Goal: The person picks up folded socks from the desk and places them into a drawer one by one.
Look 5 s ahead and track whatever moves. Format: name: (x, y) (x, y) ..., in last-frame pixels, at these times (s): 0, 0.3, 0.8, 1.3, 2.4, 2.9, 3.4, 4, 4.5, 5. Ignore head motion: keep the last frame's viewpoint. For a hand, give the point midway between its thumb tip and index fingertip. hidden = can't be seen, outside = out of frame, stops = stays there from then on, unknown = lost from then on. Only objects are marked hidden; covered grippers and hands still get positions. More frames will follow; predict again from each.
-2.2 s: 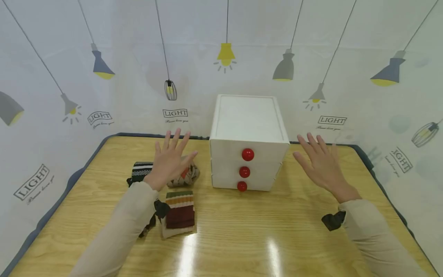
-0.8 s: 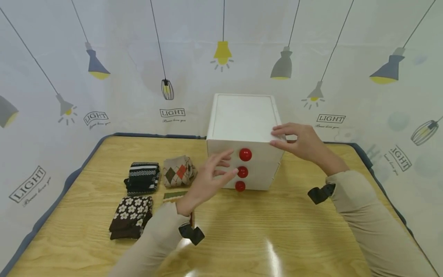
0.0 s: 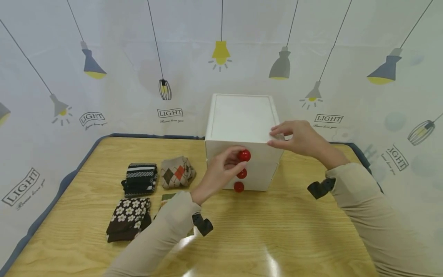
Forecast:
white drawer with red knob: (244, 152) (245, 152) (245, 158) (247, 180) (248, 205) stops
dark floral folded socks: (129, 219) (129, 219) (129, 219) (129, 219) (129, 219) (129, 219) (129, 219) (119, 221) (119, 224) (121, 211)
left hand: (246, 156) (246, 155) (247, 161) (248, 186) (245, 214) (167, 205) (129, 198) (130, 202) (133, 206) (133, 191)

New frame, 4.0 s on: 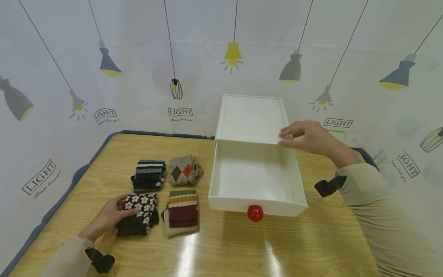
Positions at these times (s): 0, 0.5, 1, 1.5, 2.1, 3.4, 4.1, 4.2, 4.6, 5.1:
dark floral folded socks: (138, 213) (137, 216) (142, 203) (193, 164) (261, 164) (270, 178) stops
left hand: (140, 198) (143, 202) (144, 187) (184, 151) (260, 146) (269, 161) (268, 163) (265, 161) (229, 154) (192, 182)

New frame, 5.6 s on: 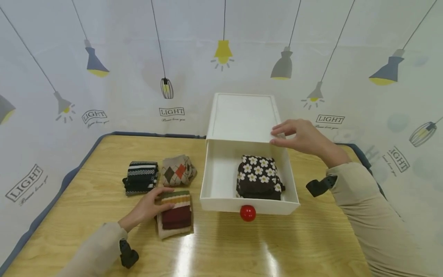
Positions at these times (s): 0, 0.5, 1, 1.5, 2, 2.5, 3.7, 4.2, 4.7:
green, mustard and maroon striped socks: (175, 213) (175, 214) (172, 212) (161, 180) (194, 153) (236, 156) (234, 170) stops
left hand: (177, 194) (177, 198) (174, 195) (161, 166) (193, 138) (233, 143) (235, 157) (236, 155) (233, 153)

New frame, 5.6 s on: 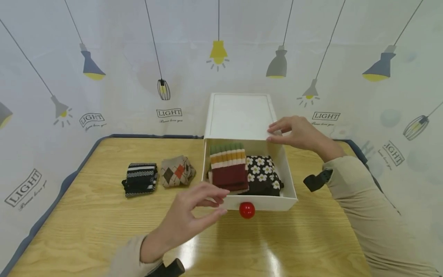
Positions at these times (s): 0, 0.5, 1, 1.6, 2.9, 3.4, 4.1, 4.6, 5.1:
white drawer with red knob: (248, 202) (248, 202) (248, 201) (247, 189) (245, 164) (243, 153) stops
left hand: (227, 199) (237, 210) (246, 208) (245, 194) (245, 167) (243, 156) (238, 159) (240, 169) (241, 175)

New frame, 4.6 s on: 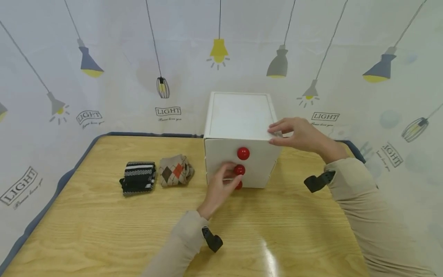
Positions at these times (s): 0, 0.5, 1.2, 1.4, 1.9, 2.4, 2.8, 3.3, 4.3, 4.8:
white drawer with red knob: (241, 168) (240, 172) (241, 214) (243, 219) stops
left hand: (240, 169) (240, 175) (242, 220) (243, 224) (219, 231) (151, 174) (138, 164) (134, 167) (140, 173) (132, 167)

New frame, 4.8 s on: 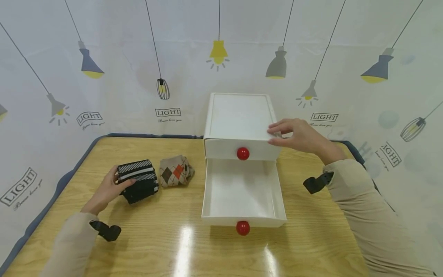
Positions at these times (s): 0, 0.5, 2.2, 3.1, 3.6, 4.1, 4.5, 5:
black and white striped socks: (138, 181) (168, 168) (240, 187) stops
left hand: (132, 168) (165, 158) (232, 171) (239, 173) (232, 210) (236, 233) (244, 232) (246, 225)

